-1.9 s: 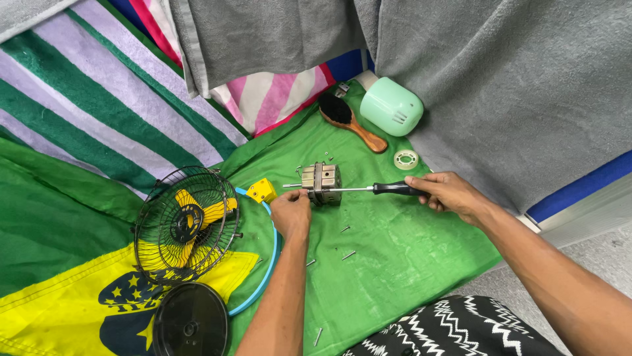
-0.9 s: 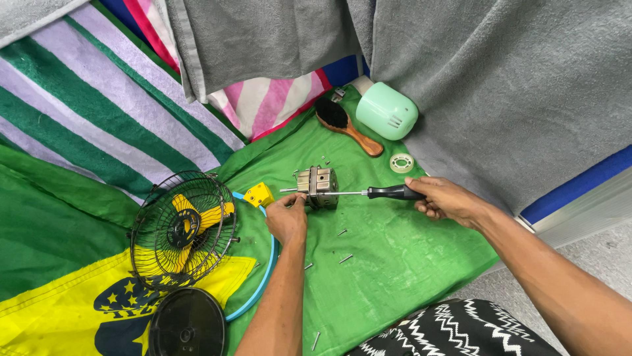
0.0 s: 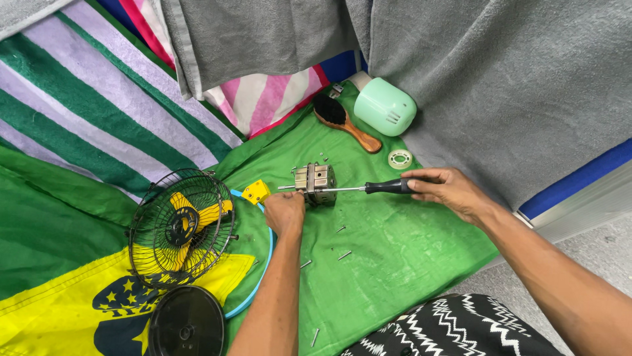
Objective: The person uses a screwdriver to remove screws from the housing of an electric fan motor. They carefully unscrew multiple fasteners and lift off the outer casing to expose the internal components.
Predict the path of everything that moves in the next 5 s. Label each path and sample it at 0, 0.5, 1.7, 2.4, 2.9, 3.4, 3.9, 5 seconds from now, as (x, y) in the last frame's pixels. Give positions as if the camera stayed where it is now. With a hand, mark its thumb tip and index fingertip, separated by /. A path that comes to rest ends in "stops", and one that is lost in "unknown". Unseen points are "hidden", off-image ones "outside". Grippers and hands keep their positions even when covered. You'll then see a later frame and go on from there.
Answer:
left hand: (300, 191)/(296, 197) (290, 196)/(291, 199) (303, 193)/(298, 189) (300, 193)/(298, 190) (299, 192)/(282, 194) (299, 193)/(284, 192) (299, 191)/(285, 191) (305, 193)/(289, 189)

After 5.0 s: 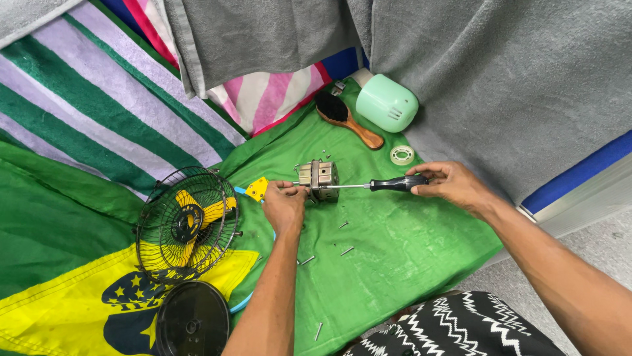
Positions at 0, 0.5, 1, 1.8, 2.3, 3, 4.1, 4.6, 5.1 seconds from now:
right hand: (414, 192)/(408, 176) (413, 174)/(411, 187) (413, 177)/(415, 198) (415, 176)/(415, 187) (412, 177)/(412, 204) (410, 184)/(405, 189) (406, 169)/(415, 201) (405, 193)/(401, 183) (407, 175)/(410, 192)

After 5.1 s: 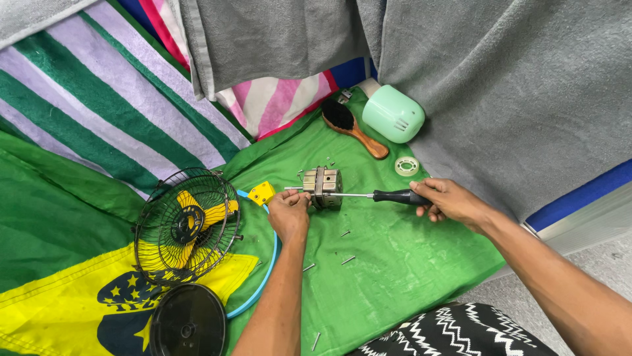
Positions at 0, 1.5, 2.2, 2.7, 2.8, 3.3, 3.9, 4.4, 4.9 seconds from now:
right hand: (413, 186)/(415, 203) (411, 204)/(406, 182) (412, 189)/(416, 213) (413, 189)/(419, 211) (413, 189)/(419, 212) (414, 184)/(417, 204) (413, 209)/(409, 204) (414, 191)/(414, 202) (416, 194)/(417, 200)

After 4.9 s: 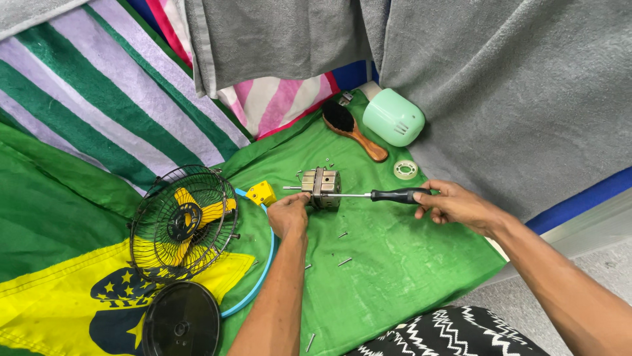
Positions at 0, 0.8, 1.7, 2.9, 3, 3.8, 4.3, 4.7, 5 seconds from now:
right hand: (416, 197)/(417, 203) (418, 196)/(415, 193) (412, 212)/(419, 228) (417, 211)/(411, 189) (414, 206)/(409, 183) (416, 194)/(421, 227) (414, 213)/(411, 189) (412, 216)/(413, 201) (412, 200)/(414, 222)

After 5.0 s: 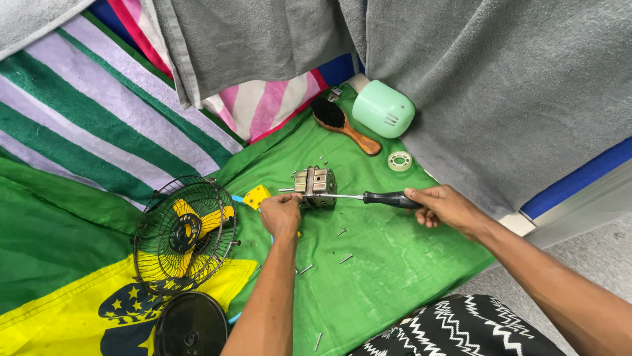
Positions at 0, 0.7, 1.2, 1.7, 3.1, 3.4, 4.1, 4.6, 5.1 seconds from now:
right hand: (408, 193)/(413, 215) (411, 195)/(411, 220) (411, 190)/(412, 212) (411, 190)/(417, 209) (408, 192)/(411, 186) (408, 192)/(410, 187) (409, 186)/(409, 197) (409, 182)/(413, 208) (405, 203)/(400, 187)

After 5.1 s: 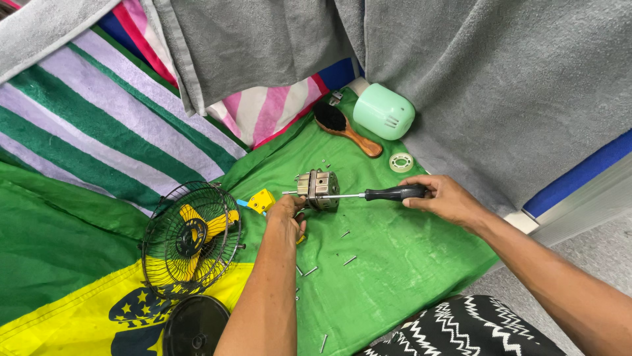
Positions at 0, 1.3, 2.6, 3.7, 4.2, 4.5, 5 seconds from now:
right hand: (405, 205)/(399, 189) (399, 206)/(406, 212) (406, 187)/(416, 221) (403, 198)/(408, 211) (403, 201)/(405, 206) (404, 203)/(404, 194) (400, 218)/(405, 214)

